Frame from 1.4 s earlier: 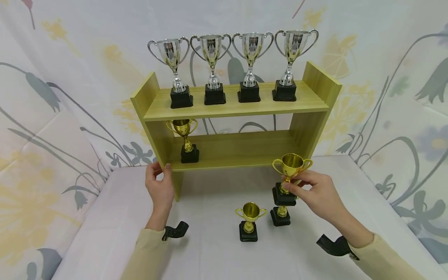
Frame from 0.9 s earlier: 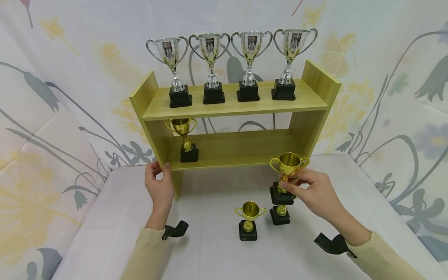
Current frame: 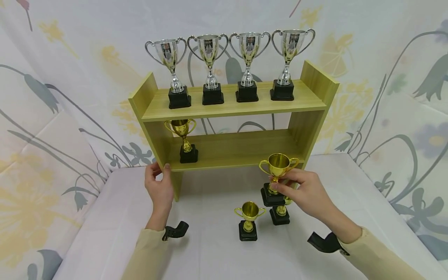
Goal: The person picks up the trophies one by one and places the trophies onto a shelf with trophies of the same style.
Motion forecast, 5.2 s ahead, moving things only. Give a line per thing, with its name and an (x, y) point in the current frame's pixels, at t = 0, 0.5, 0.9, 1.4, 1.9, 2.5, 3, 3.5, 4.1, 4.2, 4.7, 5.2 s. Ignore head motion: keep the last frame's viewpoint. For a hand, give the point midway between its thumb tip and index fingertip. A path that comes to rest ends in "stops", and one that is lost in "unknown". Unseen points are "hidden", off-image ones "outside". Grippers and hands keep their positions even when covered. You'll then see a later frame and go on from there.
small gold trophy with black base: (275, 180) (273, 179) (271, 179) (268, 178) (268, 175) (265, 175) (263, 172) (262, 168) (259, 166) (258, 166) (254, 164) (249, 161)
right hand: (275, 185) (271, 183) (269, 183) (267, 183) (267, 180) (263, 180) (262, 177) (260, 173) (258, 172) (257, 171) (254, 170) (249, 167)

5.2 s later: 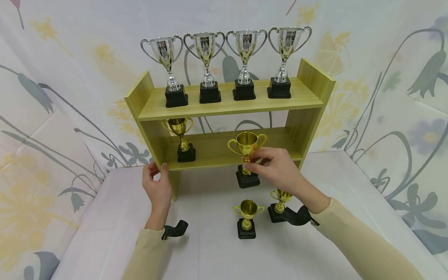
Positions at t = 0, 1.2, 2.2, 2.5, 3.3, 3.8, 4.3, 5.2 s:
small gold trophy with black base: (247, 159) (237, 154) (227, 145) (225, 144) (220, 141) (216, 140) (214, 139) (212, 138)
right hand: (246, 166) (236, 158) (227, 149) (224, 148) (220, 145) (216, 143) (213, 142) (211, 140)

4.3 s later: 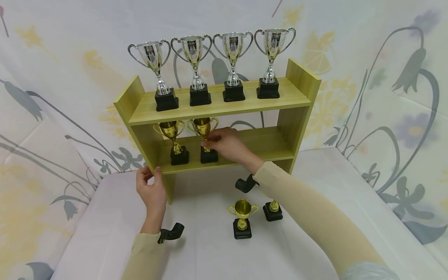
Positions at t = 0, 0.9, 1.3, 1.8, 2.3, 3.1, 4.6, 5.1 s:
right hand: (205, 143) (204, 142) (206, 141) (209, 140) (216, 140) (221, 145) (232, 160) (240, 169)

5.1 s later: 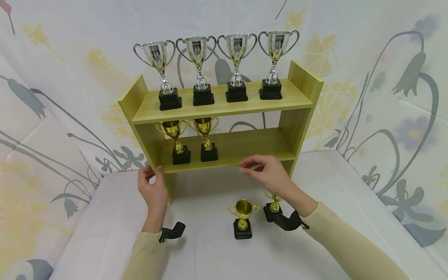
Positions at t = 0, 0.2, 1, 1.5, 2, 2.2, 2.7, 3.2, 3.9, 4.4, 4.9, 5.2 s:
right hand: (242, 169) (244, 174) (250, 190) (250, 196) (248, 202) (247, 203) (246, 205) (244, 213) (243, 217) stops

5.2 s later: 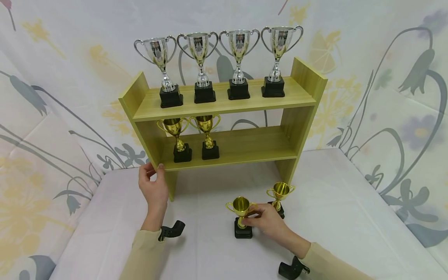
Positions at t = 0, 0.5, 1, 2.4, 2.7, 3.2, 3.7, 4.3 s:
small gold trophy with black base: (242, 218) (242, 218) (242, 217) (243, 220) (243, 220) (244, 214) (245, 211) (246, 205)
right hand: (243, 219) (243, 219) (244, 218) (244, 221) (244, 220) (245, 215) (247, 213) (249, 208)

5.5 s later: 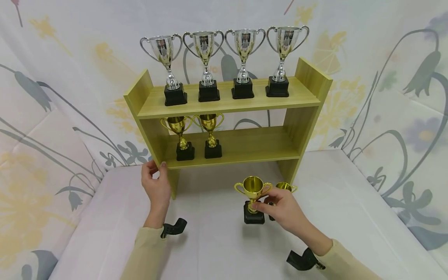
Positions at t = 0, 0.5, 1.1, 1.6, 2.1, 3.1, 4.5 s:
small gold trophy with black base: (253, 200) (254, 196) (256, 191) (258, 187) (260, 184) (262, 178) (265, 165)
right hand: (254, 202) (255, 198) (258, 193) (260, 189) (262, 187) (264, 181) (268, 169)

